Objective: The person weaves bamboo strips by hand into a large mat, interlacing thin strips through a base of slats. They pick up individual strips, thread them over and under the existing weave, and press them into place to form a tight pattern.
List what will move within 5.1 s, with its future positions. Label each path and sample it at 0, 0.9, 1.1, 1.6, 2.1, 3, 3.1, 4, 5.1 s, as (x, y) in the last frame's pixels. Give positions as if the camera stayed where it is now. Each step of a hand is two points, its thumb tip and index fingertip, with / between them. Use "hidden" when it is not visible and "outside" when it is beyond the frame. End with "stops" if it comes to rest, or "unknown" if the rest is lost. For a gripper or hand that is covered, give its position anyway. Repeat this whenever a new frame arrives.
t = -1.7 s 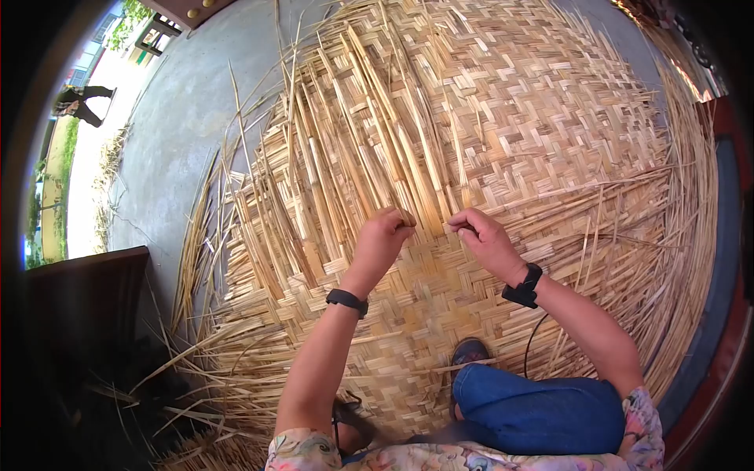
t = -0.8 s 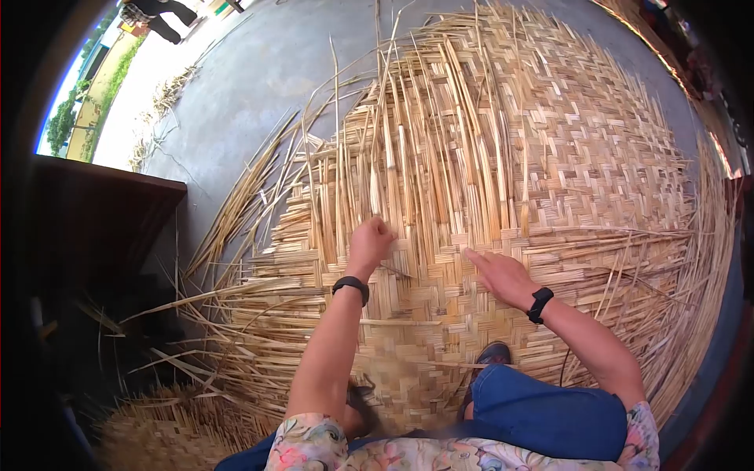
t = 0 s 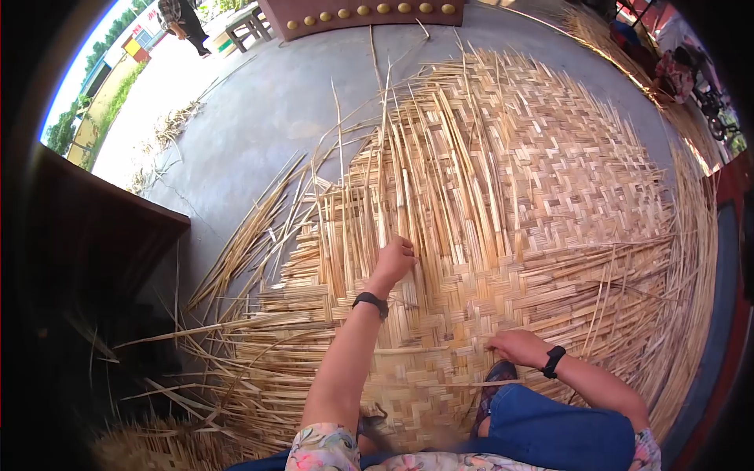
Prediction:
thin bamboo strip: hidden hidden hidden hidden hidden (581, 376) (590, 396) (633, 280) (476, 278)
left hand: (416, 262)/(409, 247) (357, 240)/(353, 232) (363, 258)/(358, 250) (333, 235)/(334, 238) (339, 272)/(336, 264) (318, 255)/(307, 241) (321, 247)/(314, 235) (604, 361)/(631, 314) (456, 366)/(452, 360)
right hand: (498, 352)/(493, 348) (708, 276)/(710, 268) (649, 288)/(650, 279) (579, 300)/(576, 292) (569, 315)/(565, 308) (584, 389)/(586, 382) (585, 408)/(589, 405) unknown

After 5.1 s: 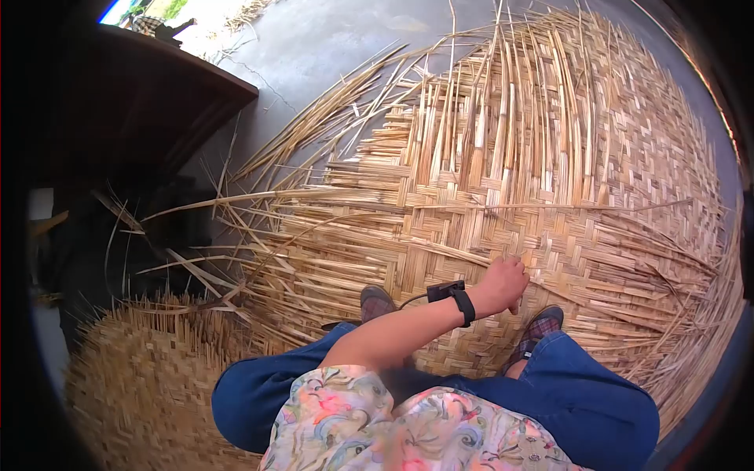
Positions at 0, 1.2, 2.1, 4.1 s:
right hand: (574, 358)/(577, 351) (585, 455)/(588, 461) (624, 438)/(622, 439) outside

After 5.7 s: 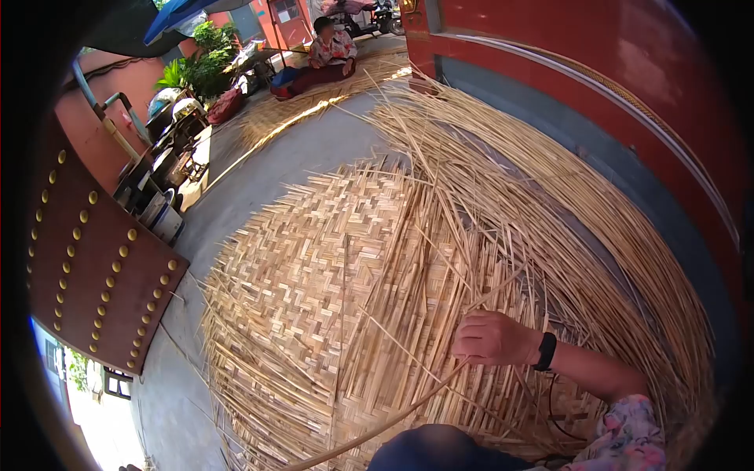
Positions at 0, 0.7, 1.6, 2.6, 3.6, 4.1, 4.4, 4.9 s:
long wide bamboo strip: (454, 374) (385, 361) (242, 422) (303, 437) (330, 318) (289, 442) (276, 272) (283, 351)
right hand: (462, 352)/(465, 349) (385, 351)/(381, 343) (228, 459)/(227, 459) (300, 444)/(314, 435) (339, 308)/(341, 299) (304, 443)/(311, 437) (330, 310)/(324, 313) (309, 372)/(311, 377)

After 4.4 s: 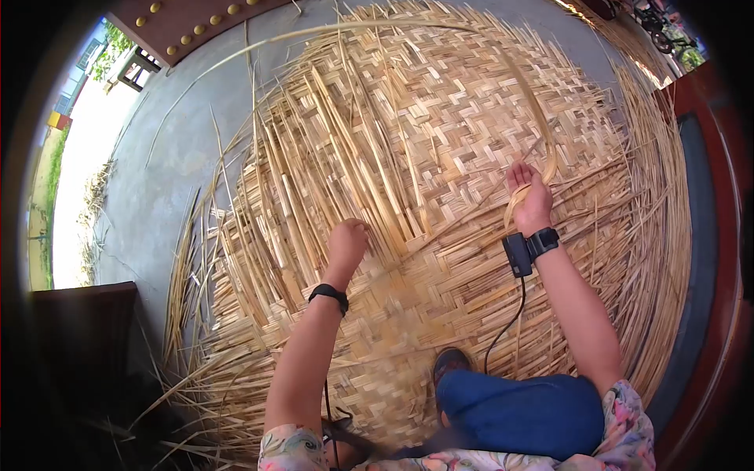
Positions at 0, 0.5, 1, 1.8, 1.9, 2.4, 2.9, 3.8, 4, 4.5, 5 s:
long wide bamboo strip: (518, 77) (420, 144) (315, 160) (303, 295) (302, 297) (312, 287) (334, 269) (286, 285) (265, 231) (309, 161) (339, 168)
left hand: (360, 227)/(366, 226) (377, 218)/(367, 206) (334, 182)/(379, 187) (309, 285)/(300, 282) (312, 288)/(303, 286) (332, 275)/(328, 269) (318, 280)/(326, 268) (276, 285)/(283, 277) (286, 266)/(305, 259) (316, 219)/(312, 236) (304, 225)/(331, 226)
right hand: (528, 168)/(516, 162) (429, 195)/(422, 200) (411, 201)/(410, 197) (452, 218)/(452, 213) (455, 223)/(455, 215) (453, 222)/(457, 213) (444, 221)/(447, 218) (451, 212)/(452, 194) (366, 276)/(355, 260) (358, 250)/(368, 247) (360, 240)/(361, 223)

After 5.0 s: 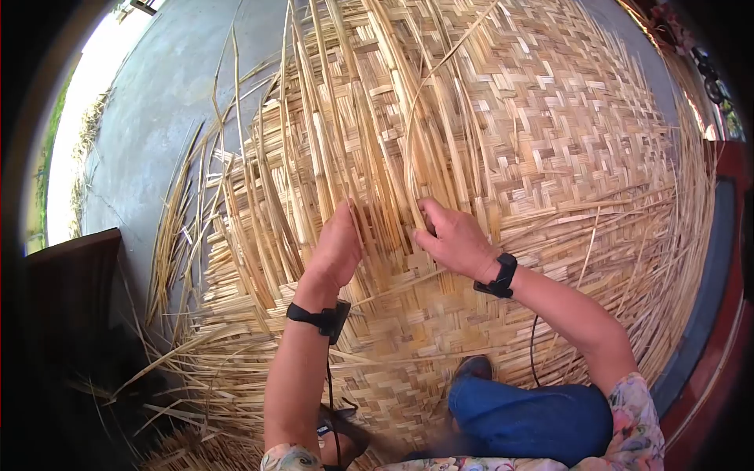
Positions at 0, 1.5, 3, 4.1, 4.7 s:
long wide bamboo strip: (410, 130) (280, 268) hidden (319, 277) (255, 291)
left hand: (348, 197)/(382, 203) (294, 263)/(290, 266) unknown
right hand: (421, 231)/(424, 208) (442, 280)/(428, 238) unknown

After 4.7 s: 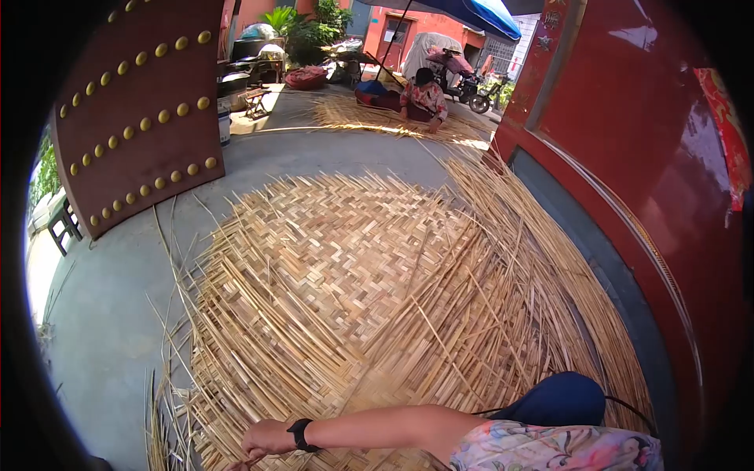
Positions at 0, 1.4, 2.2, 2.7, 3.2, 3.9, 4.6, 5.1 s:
long wide bamboo strip: (245, 459) outside (265, 371) (266, 384) (226, 466) (211, 431) (207, 445) outside
left hand: (243, 466)/(239, 464) outside/(226, 469) (242, 420)/(240, 413) (260, 420)/(256, 412) (251, 453)/(235, 447) (213, 451)/(217, 445) (227, 456)/(217, 444) outside
right hand: (256, 459)/(254, 451) (290, 462)/(260, 456) (279, 423)/(281, 420) (283, 423)/(283, 419) (272, 412)/(267, 412) (257, 452)/(260, 446) (252, 442)/(248, 439) (269, 437)/(254, 427)

